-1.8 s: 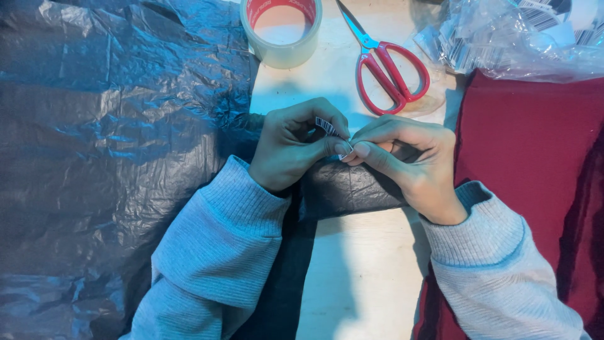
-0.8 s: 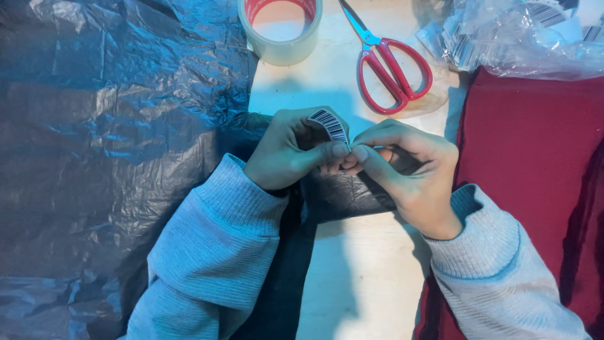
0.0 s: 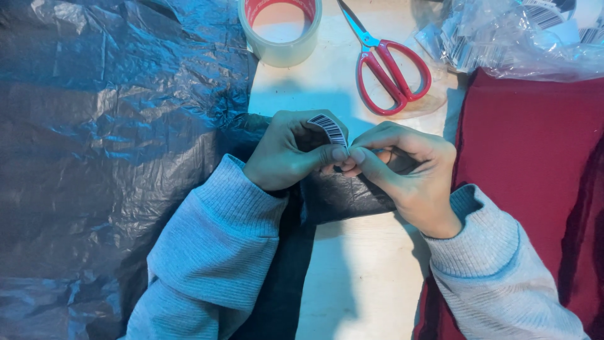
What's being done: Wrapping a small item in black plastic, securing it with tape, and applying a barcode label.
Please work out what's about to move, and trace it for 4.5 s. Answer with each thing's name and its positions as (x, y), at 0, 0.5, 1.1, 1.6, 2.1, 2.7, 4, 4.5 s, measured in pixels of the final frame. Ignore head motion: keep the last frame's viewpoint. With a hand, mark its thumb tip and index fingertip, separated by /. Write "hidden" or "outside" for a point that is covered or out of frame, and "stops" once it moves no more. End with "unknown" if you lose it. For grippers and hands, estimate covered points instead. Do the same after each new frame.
barcode label: (333, 130) (333, 132) (362, 100) (372, 107) (358, 105) (351, 93) (349, 93) (343, 101)
left hand: (348, 151)/(344, 151) (348, 152)/(344, 150) (352, 129)/(342, 118) (355, 132)/(353, 130) (352, 126)/(350, 128) (334, 113)/(334, 114) (336, 106)/(346, 110) (356, 129)/(352, 123)
right hand: (354, 154)/(355, 151) (356, 154)/(355, 153) (383, 120)/(383, 126) (367, 128)/(370, 132) (365, 130)/(370, 131) (384, 115)/(380, 122) (375, 118)/(381, 117) (367, 121)/(372, 123)

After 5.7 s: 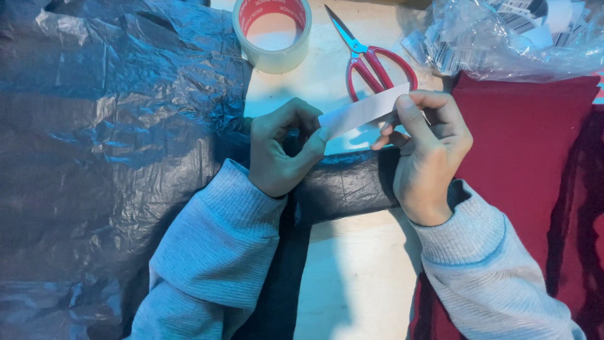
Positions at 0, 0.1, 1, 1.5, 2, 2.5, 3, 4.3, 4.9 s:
barcode label: (326, 123) (316, 118) (340, 104) (367, 137) (371, 143) (412, 90) (373, 145) (368, 138) (357, 180)
white label backing paper: (379, 103) (401, 91) hidden hidden hidden hidden hidden hidden hidden
left hand: (327, 130)/(318, 132) (309, 128)/(310, 128) (327, 114)/(320, 106) (330, 146)/(340, 137) (335, 154)/(349, 145) (370, 201)/(371, 146) (346, 144)/(351, 111) (357, 162)/(338, 114) (325, 187)/(320, 146)
right hand: (400, 100)/(405, 103) (417, 94)/(421, 99) (463, 44)/(456, 60) (378, 118)/(394, 132) (388, 127)/(395, 138) (411, 91)/(447, 81) (377, 144)/(381, 95) (373, 133)/(394, 101) (355, 180)/(358, 146)

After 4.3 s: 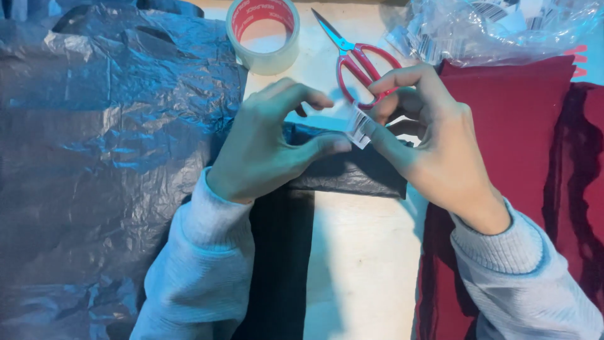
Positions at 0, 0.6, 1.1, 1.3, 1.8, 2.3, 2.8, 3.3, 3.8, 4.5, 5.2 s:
barcode label: (360, 127) (354, 170) (347, 170) (346, 164) (350, 164) (346, 169) (346, 167) (344, 168) (344, 166) (339, 154) (337, 152)
black plastic-wrapped package: (346, 162) (343, 171) (345, 169) (345, 169) (345, 169) (345, 169) (345, 169) (345, 169) (344, 168) (344, 151) (341, 149)
left hand: (350, 150)/(330, 107) (324, 180)/(317, 141) (338, 170)/(326, 174) (332, 161)/(327, 168) (334, 166)/(329, 179) (328, 166)/(323, 178) (327, 166)/(322, 173) (323, 169)/(315, 171) (336, 161)/(305, 148) (334, 180)/(322, 119) (325, 162)/(323, 119)
right hand: (364, 123)/(381, 92) (351, 170)/(352, 138) (352, 168)/(353, 129) (358, 165)/(359, 127) (364, 163)/(363, 133) (361, 172)/(363, 131) (367, 170)/(365, 130) (367, 170)/(363, 128) (367, 168)/(364, 127) (354, 159)/(373, 111) (352, 152)/(369, 101)

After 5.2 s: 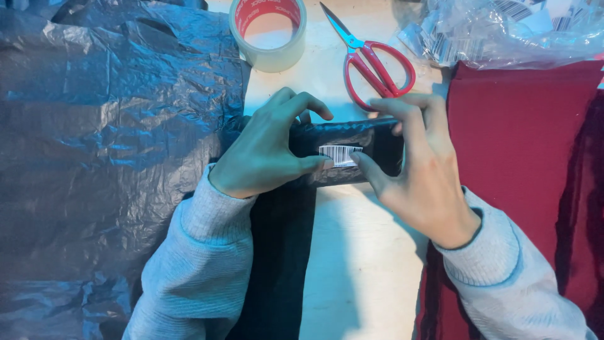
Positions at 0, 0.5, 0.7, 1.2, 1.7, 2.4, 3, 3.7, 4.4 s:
barcode label: (340, 156) (341, 153) (341, 155) (354, 141) (355, 137) (352, 126) (360, 113) (356, 133) (357, 149)
black plastic-wrapped package: (343, 153) (345, 150) (345, 151) (355, 133) (358, 130) (349, 118) (350, 108) (350, 122) (353, 137)
left hand: (327, 165)/(326, 120) (327, 162)/(332, 116) (332, 158)/(330, 110) (350, 128)/(317, 66) (348, 141)/(315, 59) (331, 117)/(303, 61) (357, 142)/(329, 86) (354, 152)/(331, 87) (352, 151)/(344, 86)
right hand: (356, 156)/(376, 104) (351, 156)/(371, 96) (347, 157)/(371, 97) (363, 141)/(394, 83) (372, 128)/(392, 82) (368, 144)/(374, 95) (361, 138)/(371, 99) (367, 153)/(363, 117) (365, 151)/(356, 107)

